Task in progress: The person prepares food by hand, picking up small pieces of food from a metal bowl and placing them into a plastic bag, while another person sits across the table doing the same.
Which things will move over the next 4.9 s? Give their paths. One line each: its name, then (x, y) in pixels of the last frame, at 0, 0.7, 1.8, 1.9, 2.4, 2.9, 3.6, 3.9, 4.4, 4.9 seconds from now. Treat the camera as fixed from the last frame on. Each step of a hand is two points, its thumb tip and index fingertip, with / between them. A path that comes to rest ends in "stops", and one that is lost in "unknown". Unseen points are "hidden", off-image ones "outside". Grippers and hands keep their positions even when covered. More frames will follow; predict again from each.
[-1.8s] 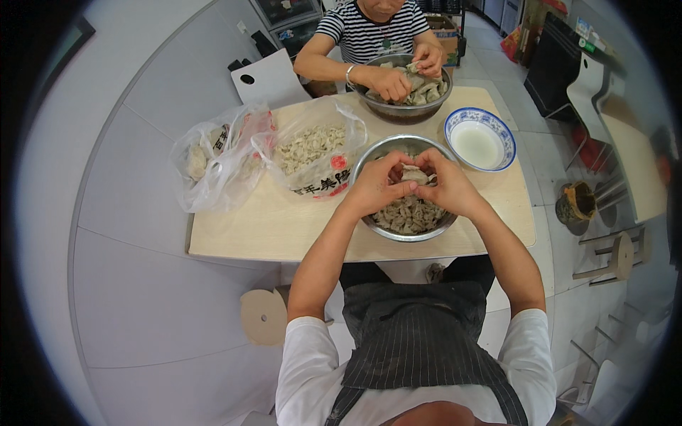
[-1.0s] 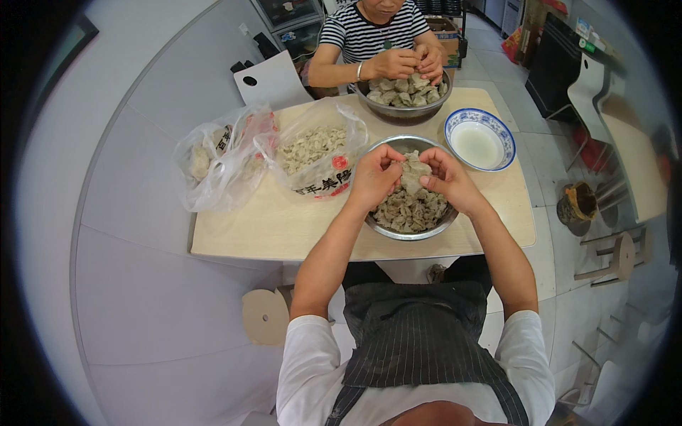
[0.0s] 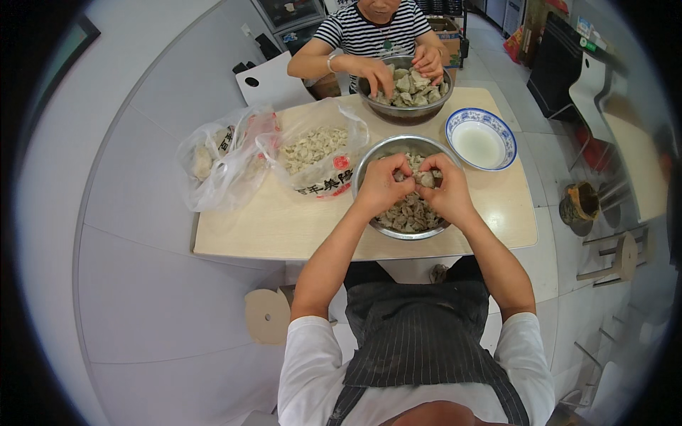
beige spongy food piece: (425, 178) (432, 171) (421, 179) (422, 177) (422, 178) (422, 177) (418, 174) (430, 181) (414, 171) (412, 165)
left hand: (411, 181)/(405, 177) (412, 176)/(410, 166) (416, 187)/(412, 176) (412, 185)/(405, 177) (401, 181)/(399, 177) (412, 177)/(404, 168) (405, 161)/(401, 165) (383, 149)/(381, 153) (409, 166)/(409, 174) (408, 173)/(400, 168)
right hand: (417, 186)/(424, 169) (429, 183)/(433, 167) (415, 188)/(421, 172) (413, 186)/(420, 171) (420, 187)/(427, 169) (420, 187)/(426, 166) (415, 184)/(421, 169) (422, 190)/(427, 173) (417, 178)/(417, 169) (418, 168)/(419, 160)

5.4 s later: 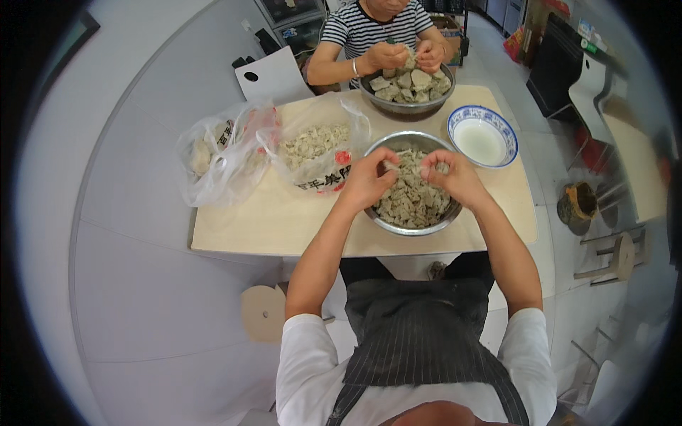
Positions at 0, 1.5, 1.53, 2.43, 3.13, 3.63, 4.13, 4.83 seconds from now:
beige spongy food piece: (438, 168) (420, 174) (420, 174) (423, 181) (426, 179) (424, 178) (422, 182) (420, 185)
left hand: (397, 172)/(394, 165) (405, 174)/(398, 172) (404, 173)/(398, 170) (412, 181)/(407, 175) (399, 170)/(392, 166) (396, 174)/(392, 166) (409, 183)/(402, 178) (413, 186)/(405, 183)
right hand: (421, 177)/(423, 175) (416, 183)/(417, 173) (415, 183)/(416, 173) (417, 190)/(426, 175) (421, 185)/(424, 172) (421, 185)/(425, 170) (423, 192)/(422, 178) (426, 191)/(422, 178)

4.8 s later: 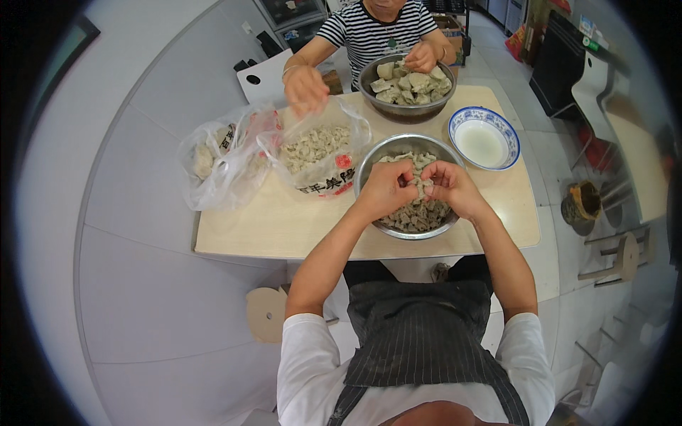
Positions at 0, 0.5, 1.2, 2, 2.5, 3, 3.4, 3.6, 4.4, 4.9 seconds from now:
beige spongy food piece: (421, 186) (432, 178) (427, 176) (421, 176) hidden hidden hidden hidden hidden hidden
small beige food strip: hidden hidden hidden hidden hidden (420, 177) (419, 174) (430, 169) (419, 173) (439, 161)
left hand: (413, 188)/(405, 185) (409, 174)/(402, 168) (412, 177)/(411, 170) (414, 177)/(409, 174) (403, 186)/(403, 171) (416, 185)/(412, 177) (400, 171)/(400, 167) (401, 174)/(400, 168) (411, 182)/(404, 173) (410, 188)/(404, 181)
right hand: (426, 192)/(422, 180) (427, 183)/(431, 172) (424, 184)/(427, 172) (419, 181)/(419, 176) (419, 203)/(414, 191) (419, 179)/(418, 170) (419, 181)/(419, 176) (423, 174)/(425, 169) (422, 172)/(426, 171) (428, 162)/(427, 160)

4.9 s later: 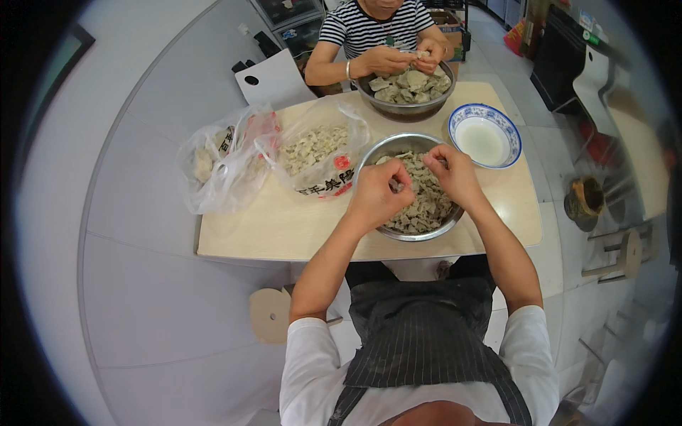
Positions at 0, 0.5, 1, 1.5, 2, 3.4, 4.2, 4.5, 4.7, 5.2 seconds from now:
small beige food strip: (438, 161) (416, 175) hidden hidden hidden hidden hidden hidden hidden hidden
handful of torn food bits: hidden hidden hidden (412, 166) (417, 164) (409, 174) (409, 178) (401, 175) (400, 179) hidden
large beige food slice: hidden hidden hidden hidden hidden (425, 157) (434, 156) (431, 172) (429, 177) (426, 185)
left hand: (409, 189)/(403, 182) (413, 181)/(407, 173) (392, 176)/(392, 163) (419, 190)/(410, 154) (409, 180)/(408, 158) (407, 188)/(407, 168) (401, 197)/(409, 174) (395, 189)/(405, 168) (407, 191)/(409, 170) (414, 183)/(412, 170)
right hand: (427, 161)/(426, 160) (415, 180)/(418, 176) (429, 177)/(423, 163) (419, 186)/(411, 154) (432, 179)/(421, 153) (428, 181)/(415, 150) (427, 171)/(429, 150) (427, 183)/(424, 166) (424, 183)/(422, 170) (424, 179)/(421, 176)

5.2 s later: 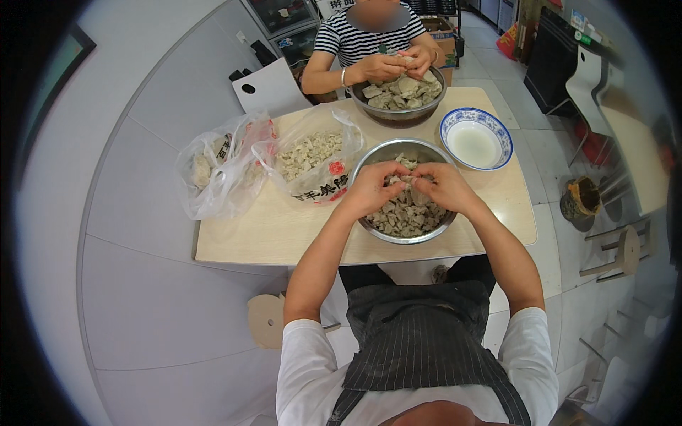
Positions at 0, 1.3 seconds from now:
right hand: (417, 182)/(414, 179) (415, 196)/(413, 171)

